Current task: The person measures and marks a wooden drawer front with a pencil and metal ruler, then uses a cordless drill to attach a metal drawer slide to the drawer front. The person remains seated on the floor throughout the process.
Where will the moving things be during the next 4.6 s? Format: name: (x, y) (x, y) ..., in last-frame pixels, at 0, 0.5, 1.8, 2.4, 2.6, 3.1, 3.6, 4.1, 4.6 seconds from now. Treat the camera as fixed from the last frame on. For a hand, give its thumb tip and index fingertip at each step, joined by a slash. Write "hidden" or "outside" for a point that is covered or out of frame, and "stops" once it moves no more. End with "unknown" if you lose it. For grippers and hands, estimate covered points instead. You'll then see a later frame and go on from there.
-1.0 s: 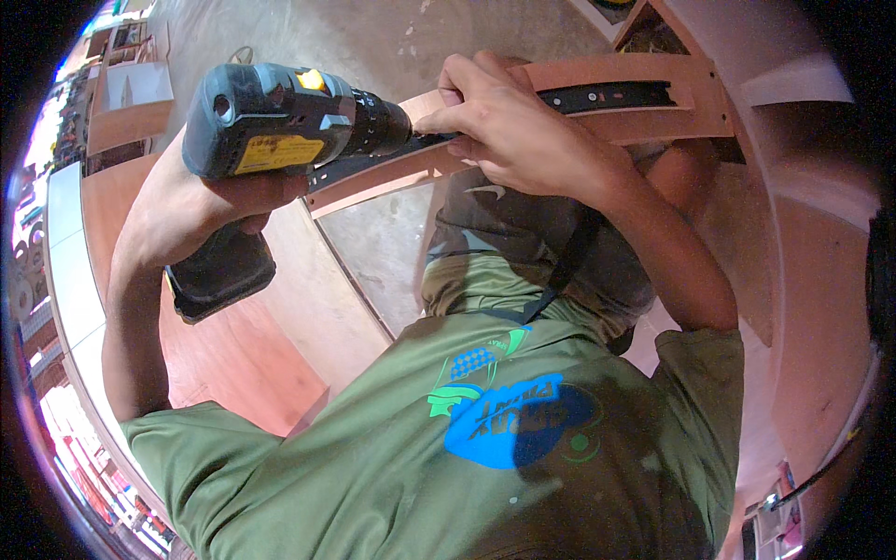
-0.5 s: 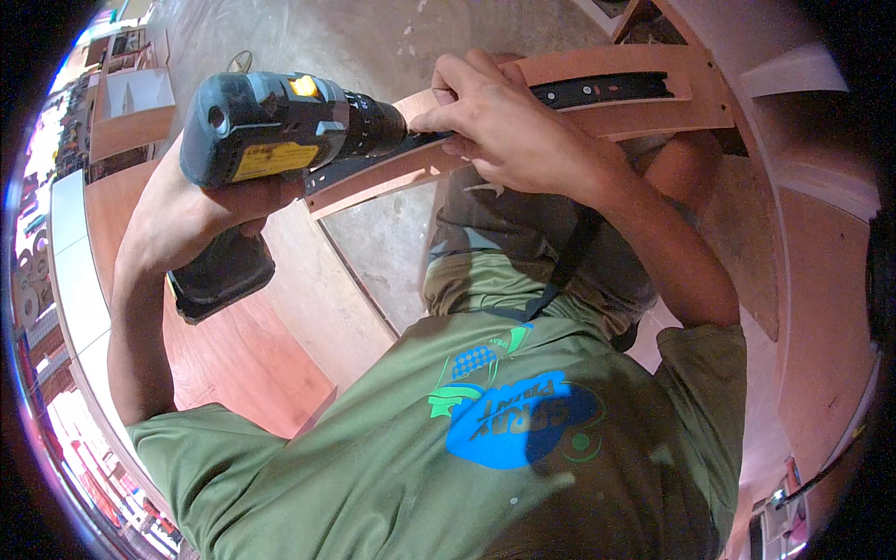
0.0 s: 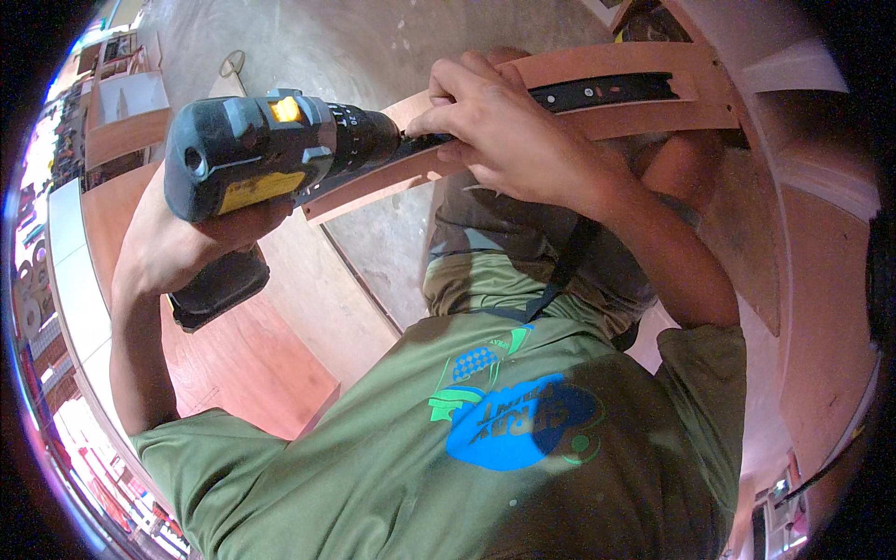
grey and black cordless drill: (256, 158) (256, 177) (272, 188) (265, 215) (274, 213) (272, 212) (277, 211) (284, 180) (228, 211)
left hand: (282, 214)/(282, 168) (276, 241)/(280, 187) (272, 246)/(307, 162) (276, 268)/(318, 143) (283, 259)/(322, 143) (287, 266)/(314, 156) (295, 262)/(308, 178) (302, 245)/(301, 196) (266, 277)/(254, 173)
right hand: (452, 144)/(421, 126) (445, 151)/(426, 129) (447, 158)/(449, 145) (448, 162)/(441, 148) (452, 157)/(444, 145) (451, 163)/(441, 150) (448, 165)/(449, 153) (455, 144)/(432, 106) (615, 237)/(612, 214)

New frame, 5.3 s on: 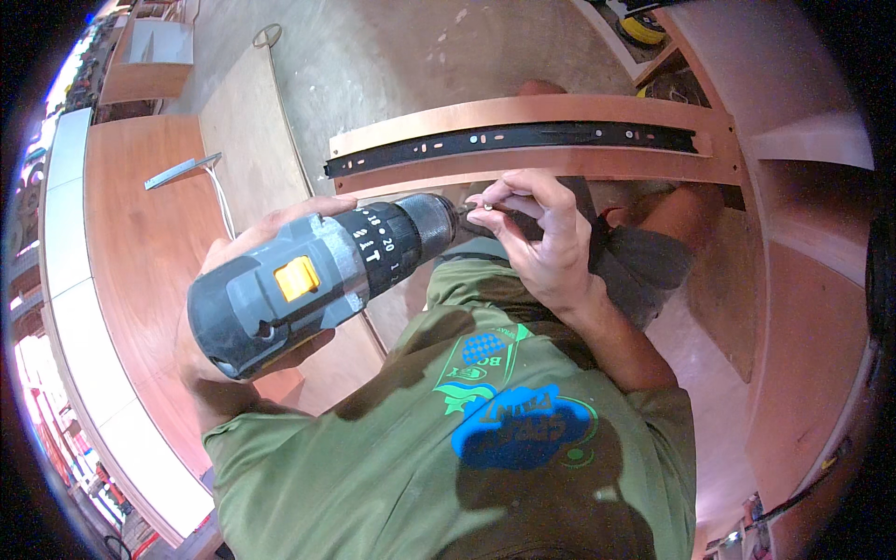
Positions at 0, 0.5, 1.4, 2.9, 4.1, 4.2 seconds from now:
grey and black cordless drill: (308, 284) (294, 292) (227, 180) stops
small dark screw: (479, 206) (443, 211) (336, 167) stops
left hand: (334, 326)/(336, 208) (316, 331)/(325, 215) (238, 225)/(234, 188) stops
right hand: (481, 212)/(505, 175) (447, 213)/(462, 164) (359, 178)/(333, 136) (360, 177)/(337, 143) stops

